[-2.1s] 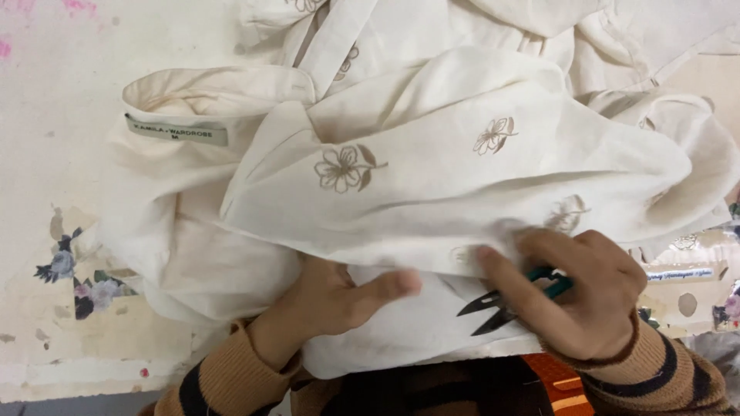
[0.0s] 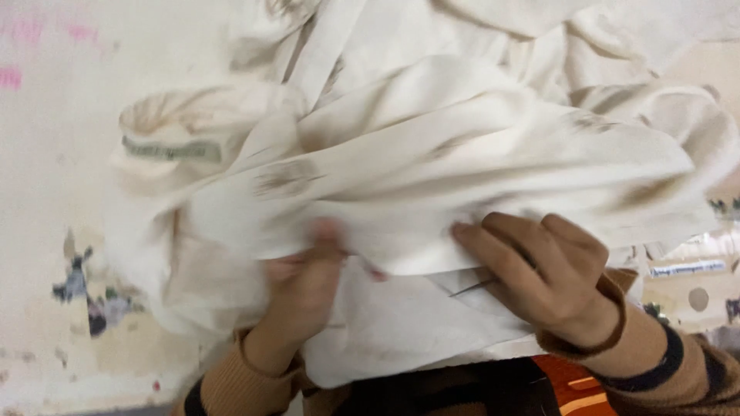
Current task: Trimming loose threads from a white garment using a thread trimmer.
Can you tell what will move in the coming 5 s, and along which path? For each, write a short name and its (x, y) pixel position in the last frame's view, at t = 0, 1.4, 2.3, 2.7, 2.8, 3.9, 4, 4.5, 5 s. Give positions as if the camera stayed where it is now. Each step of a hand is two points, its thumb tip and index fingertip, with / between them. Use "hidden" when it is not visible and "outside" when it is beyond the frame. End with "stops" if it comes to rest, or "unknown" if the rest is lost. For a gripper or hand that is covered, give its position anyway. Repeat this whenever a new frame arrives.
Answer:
white shirt with embroidered flowers: (393, 208) (389, 210) (434, 156) (387, 193) (387, 192) (413, 181) (397, 186) (414, 174) (417, 160)
teal thread snips with black blades: (497, 281) (513, 311) (601, 193) (632, 133) (633, 131) (598, 177) (641, 180) (545, 260) (644, 186)
left hand: (329, 229)/(367, 245) (317, 265)/(343, 229) (425, 116)/(438, 123) (378, 155)/(388, 159) (378, 158)/(389, 162) (374, 178)/(385, 180) (369, 182)/(380, 183) (422, 150)/(438, 152) (411, 136)/(427, 144)
right hand: (470, 259)/(469, 231) (486, 253)/(491, 241) (532, 192)/(566, 143) (581, 146)/(585, 121) (585, 124)/(585, 128) (540, 158)/(556, 140) (591, 165)/(593, 163) (512, 234)/(496, 230) (592, 167)/(600, 136)

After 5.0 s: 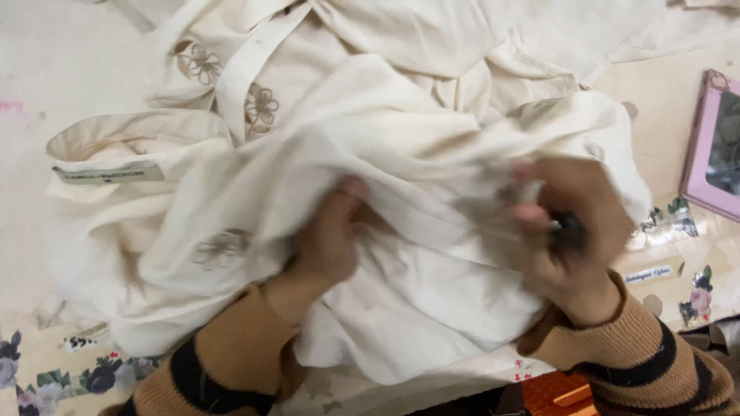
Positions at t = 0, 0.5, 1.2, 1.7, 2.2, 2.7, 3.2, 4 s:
white shirt with embroidered flowers: (353, 214) (369, 228) (387, 226) (385, 228) (374, 229) (385, 228) (381, 228) (423, 236)
teal thread snips with black blades: (563, 229) (571, 233) (578, 240) (573, 238) (573, 254) (552, 246) (570, 258) (728, 253)
left hand: (350, 185)/(369, 190) (451, 233)/(463, 225) (474, 229)/(441, 279) (475, 230)/(446, 278) (512, 252)/(518, 245) (411, 188)/(428, 161) (414, 197)/(421, 221) (514, 277)/(502, 273)
right hand: (513, 213)/(517, 181) (503, 206)/(520, 210) (509, 243)/(509, 235) (505, 242)/(507, 242) (513, 245)/(515, 231) (553, 265)/(527, 227) (528, 275)/(518, 255) (651, 212)/(640, 224)

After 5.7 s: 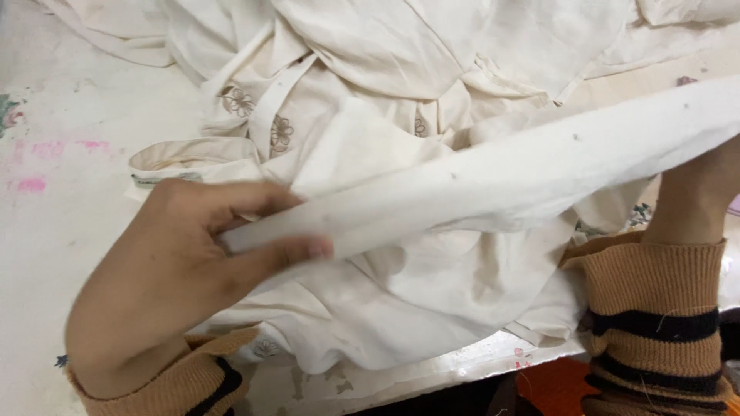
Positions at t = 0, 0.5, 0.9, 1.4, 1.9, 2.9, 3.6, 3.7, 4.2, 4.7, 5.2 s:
white shirt with embroidered flowers: (405, 237) (359, 272) (387, 243) (413, 320) (412, 364) (400, 413) hidden hidden hidden outside outside
teal thread snips with black blades: hidden hidden hidden (585, 212) (613, 234) hidden hidden hidden hidden hidden hidden
left hand: (326, 249)/(321, 243) (190, 258)/(184, 250) outside (247, 277)/(127, 109) (395, 267)/(406, 254) unknown

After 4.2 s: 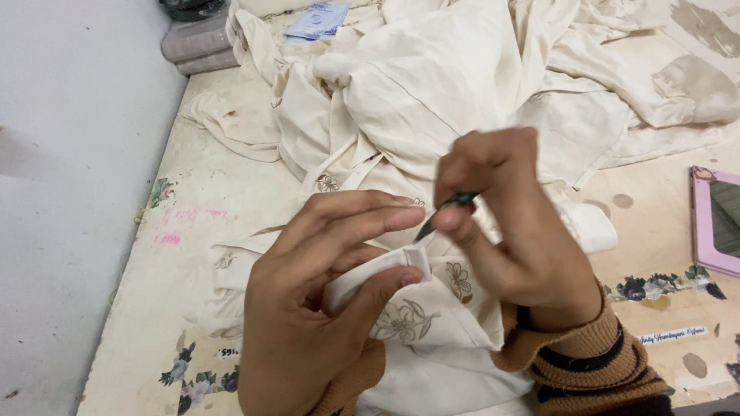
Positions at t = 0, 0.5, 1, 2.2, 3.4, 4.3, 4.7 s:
white shirt with embroidered flowers: (416, 312) (392, 312) (390, 305) (384, 315) (382, 303) (383, 318) (374, 320)
teal thread snips with black blades: (453, 208) (527, 176) (533, 301) (472, 201) (494, 215) (463, 259) (450, 252)
left hand: (419, 265)/(420, 216) (387, 236)/(375, 248) (347, 203)/(357, 221) (346, 210)/(338, 261) (316, 234)/(256, 267) (305, 265)/(248, 324) (303, 247)/(250, 301)
right hand: (438, 206)/(452, 171) (482, 128)/(476, 129) (466, 262)/(463, 253) (426, 208)/(400, 212) (425, 257)/(450, 171) (440, 250)/(418, 262) (435, 249)/(412, 268)

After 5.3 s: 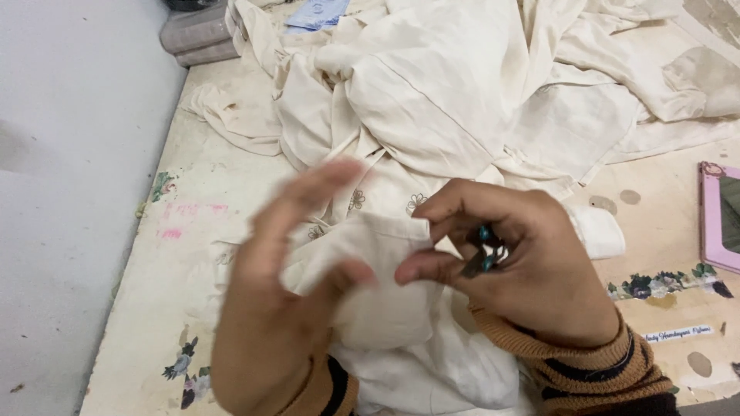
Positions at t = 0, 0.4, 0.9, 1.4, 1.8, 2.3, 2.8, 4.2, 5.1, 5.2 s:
white shirt with embroidered flowers: (399, 306) (399, 311) (386, 314) (390, 312) (393, 308) (401, 311) (381, 300) (395, 273) (397, 264) (396, 261)
teal thread snips with black blades: (486, 248) (525, 261) (568, 357) (513, 206) (511, 211) (418, 300) (466, 326) (500, 315) (506, 327) (500, 306)
left hand: (378, 265)/(351, 167) (389, 237)/(386, 261) (361, 212)/(366, 225) (375, 224)/(379, 242) (367, 218)/(368, 233) (344, 220)/(316, 214) (400, 323)/(425, 307) (432, 313)/(417, 319) (440, 306)/(404, 300) (441, 303)/(400, 297)
right hand: (419, 276)/(420, 233) (495, 240)/(468, 267) (439, 344)/(446, 328) (472, 195)/(440, 214) (476, 302)/(457, 176) (393, 323)/(377, 300) (414, 346)/(404, 343) (437, 312)/(458, 279) (484, 364)/(475, 314) (506, 319)/(489, 300)

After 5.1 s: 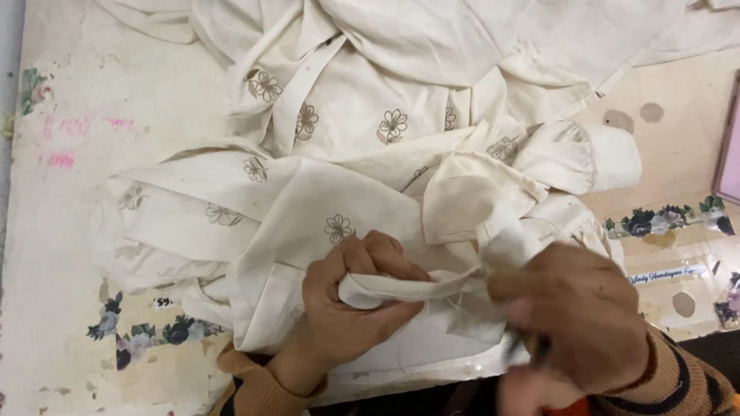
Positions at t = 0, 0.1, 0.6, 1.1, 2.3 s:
teal thread snips with black blades: (526, 344) (517, 307) (541, 288) (526, 345) (557, 276)
left hand: (427, 299)/(374, 293) (427, 291)/(368, 289) (433, 290)/(375, 287) (431, 295)/(380, 284) (446, 310)/(376, 280)
right hand: (492, 403)/(478, 315) (532, 341)/(495, 286) (473, 289)/(467, 294) (438, 349)/(473, 291) (510, 268)/(478, 281)

